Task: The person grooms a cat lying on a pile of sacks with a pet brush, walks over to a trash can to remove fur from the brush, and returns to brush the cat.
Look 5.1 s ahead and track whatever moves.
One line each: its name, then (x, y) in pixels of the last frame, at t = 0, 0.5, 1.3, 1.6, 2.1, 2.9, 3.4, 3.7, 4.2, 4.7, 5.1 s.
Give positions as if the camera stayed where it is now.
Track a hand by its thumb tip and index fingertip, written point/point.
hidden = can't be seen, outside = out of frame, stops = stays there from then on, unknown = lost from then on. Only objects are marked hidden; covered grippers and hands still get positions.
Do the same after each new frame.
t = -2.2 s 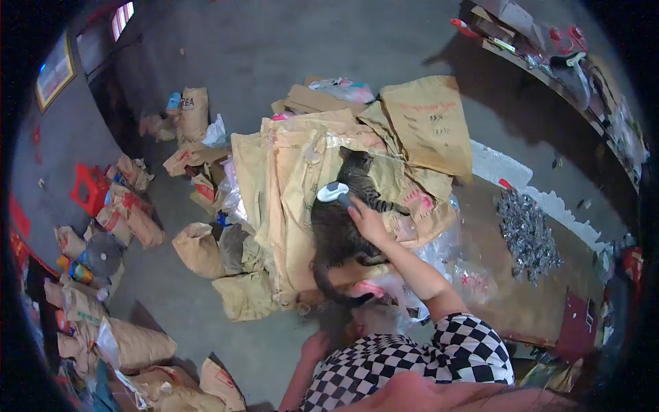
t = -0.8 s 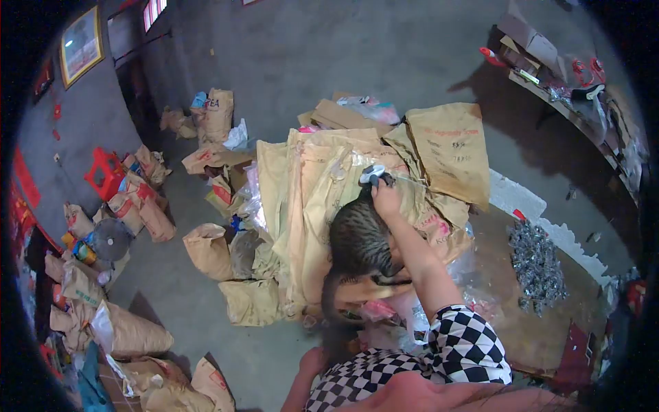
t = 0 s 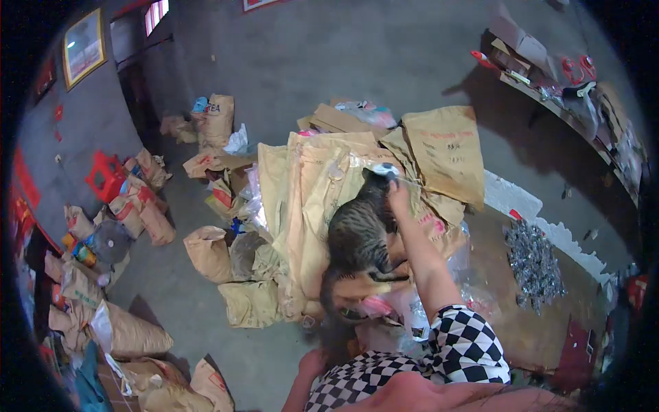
white and grey pet brush: (388, 173) (374, 191) (380, 189) (385, 175) (377, 174) (371, 187) (379, 214) (386, 233) (389, 201) (386, 242) (374, 197)
right hand: (391, 182)/(396, 179) (380, 201)/(385, 193) (388, 203)/(391, 197) (394, 193)/(394, 190) (379, 182)/(385, 178) (378, 200)/(381, 191) (389, 231)/(388, 226) (406, 247)/(399, 249) (393, 216)/(391, 214) (406, 258)/(399, 263) (384, 210)/(386, 201)

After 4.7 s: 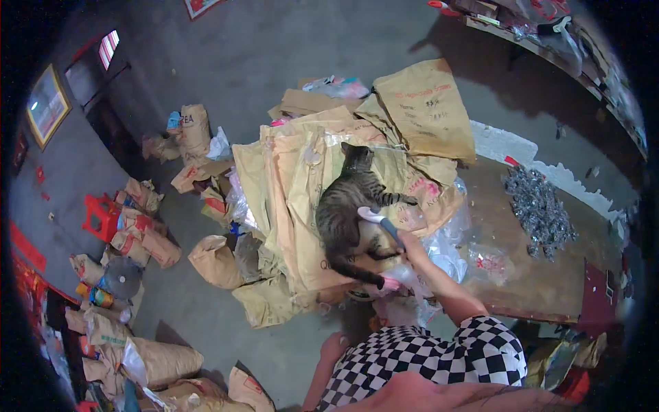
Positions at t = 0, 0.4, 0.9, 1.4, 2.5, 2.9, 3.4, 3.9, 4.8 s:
white and grey pet brush: (377, 218) (354, 175) (338, 220) (362, 205) (324, 183) (311, 203) (311, 232) (327, 250) (350, 145)
right hand: (400, 232)/(395, 238) (367, 187)/(368, 176) (356, 244)/(358, 229) (389, 228)/(386, 213) (323, 187)/(330, 184) (311, 214)/(317, 208) (321, 254)/(319, 237) (345, 271)/(340, 253) (370, 152)/(370, 149)

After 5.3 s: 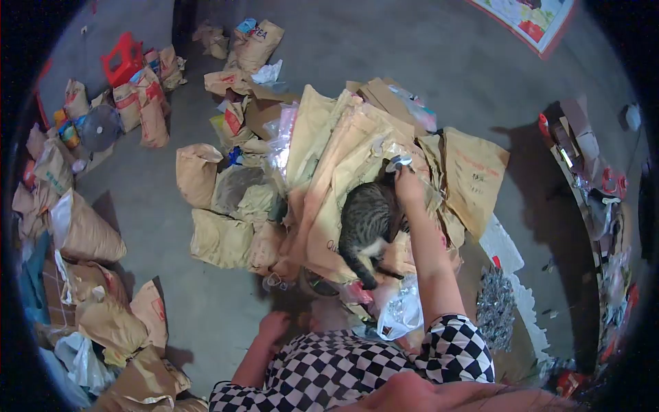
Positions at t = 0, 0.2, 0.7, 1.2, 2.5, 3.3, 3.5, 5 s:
white and grey pet brush: (399, 164) (390, 173) (361, 186) (357, 219) (466, 309) (472, 315) (472, 310) (420, 244)
left hand: (288, 323)/(288, 318) (286, 322)/(286, 317) (291, 325)/(292, 320) (292, 328)/(293, 323) (309, 329)/(309, 322) (316, 328)/(317, 321) (314, 326)/(314, 319) (304, 326)/(303, 319)
right hand: (398, 171)/(403, 171) (387, 178)/(393, 180) (366, 186)/(371, 188) (362, 239)/(367, 226) (469, 337)/(459, 328) (462, 337)/(459, 328) (459, 332)/(454, 324) (421, 262)/(426, 262)

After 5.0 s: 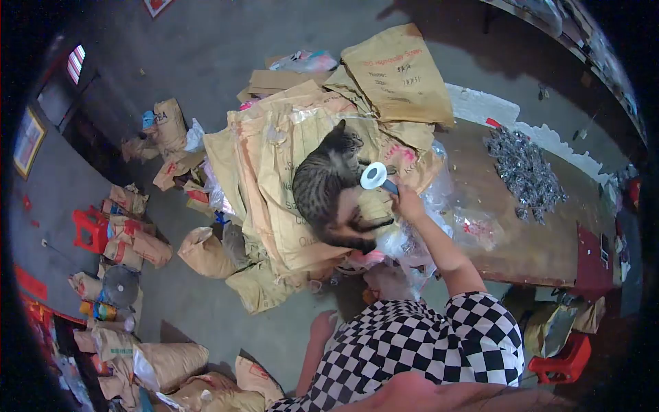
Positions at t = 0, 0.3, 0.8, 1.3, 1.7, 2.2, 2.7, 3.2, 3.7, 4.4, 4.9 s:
white and grey pet brush: (380, 179) (395, 177) (396, 194) (458, 181) (394, 168) (386, 169) (380, 169) (392, 184) (384, 186) (399, 211) (397, 212)
left hand: (336, 318)/(334, 312) (336, 324)/(334, 318) (338, 322)/(336, 315) (339, 315)/(337, 309) (345, 310)/(344, 305) (326, 336)/(323, 331) (324, 323)/(322, 316) (334, 327)/(332, 322) (333, 326)/(331, 320) (337, 323)/(337, 317) (334, 332)/(334, 328)
right hand: (394, 194)/(400, 189) (410, 193)/(414, 185) (411, 207)/(415, 199) (471, 205)/(474, 200) (411, 194)/(417, 178) (328, 139)/(334, 136) (382, 192)/(390, 188) (393, 202)/(389, 207) (385, 204)/(388, 207) (415, 222)/(405, 226) (423, 252)/(419, 254)

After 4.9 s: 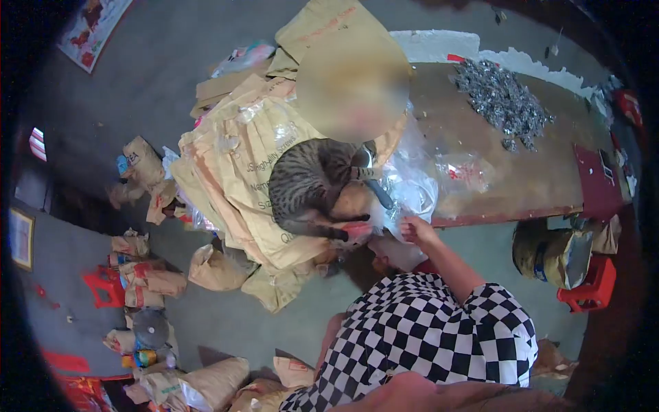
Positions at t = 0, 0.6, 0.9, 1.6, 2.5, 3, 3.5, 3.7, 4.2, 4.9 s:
clear plastic bag with red print: (461, 172) (461, 172) (461, 172) (461, 172) (461, 172) (461, 172) (468, 173) (465, 174) (459, 169) (460, 212)
left hand: (346, 316)/(345, 311) (387, 302)/(383, 301) (407, 277)/(402, 274) (439, 323)/(436, 322) (495, 260)/(489, 258) (492, 292)/(486, 293) (493, 284)/(487, 284) (498, 290)/(491, 290) (491, 329)/(489, 330) (478, 346)/(474, 345)
right hand: (411, 215)/(407, 218) (463, 203)/(461, 200) (486, 191)/(483, 189) (523, 243)/(521, 235) (513, 154)/(512, 135) (540, 105)/(539, 94) (491, 170)/(485, 151) (488, 165)/(486, 147) (480, 167)/(477, 164) (464, 234)/(449, 240)

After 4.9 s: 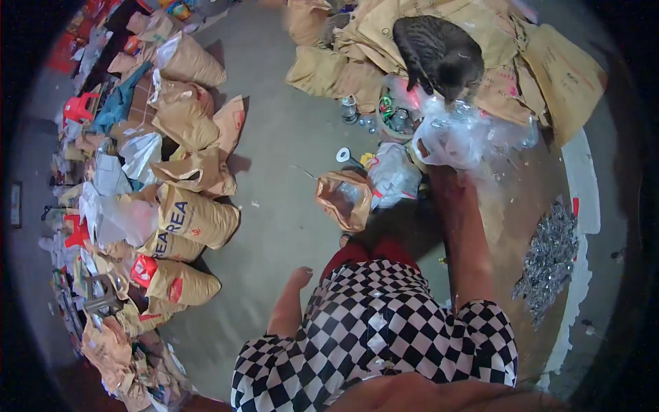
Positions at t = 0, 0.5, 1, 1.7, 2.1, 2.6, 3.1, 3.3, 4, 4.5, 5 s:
white and grey pet brush: (347, 158) (347, 158) (347, 158) (342, 140) (353, 102) (427, 132) (469, 134) (470, 134) (415, 83) (429, 82) (417, 92)
clear plastic bag with red print: (468, 180) hidden hidden hidden hidden (504, 202) stops
left hand: (312, 274)/(311, 270) (311, 255)/(310, 252) (312, 215)/(309, 208) (306, 209)/(303, 202) (297, 204)/(298, 203) (261, 204)/(261, 204) (308, 168)/(307, 164) (296, 153)/(296, 150) (261, 98)/(263, 98) (294, 84)/(297, 84) (307, 72)/(310, 74)
right hand: (459, 174)/(446, 162) (432, 172)/(433, 170) (356, 165)/(359, 161) (341, 144)/(340, 148) (356, 112)/(347, 113) (424, 145)/(414, 141) (464, 152)/(455, 145) (462, 143)/(452, 135) (403, 82)/(394, 73) (420, 83)/(410, 74) (393, 86)/(384, 77)

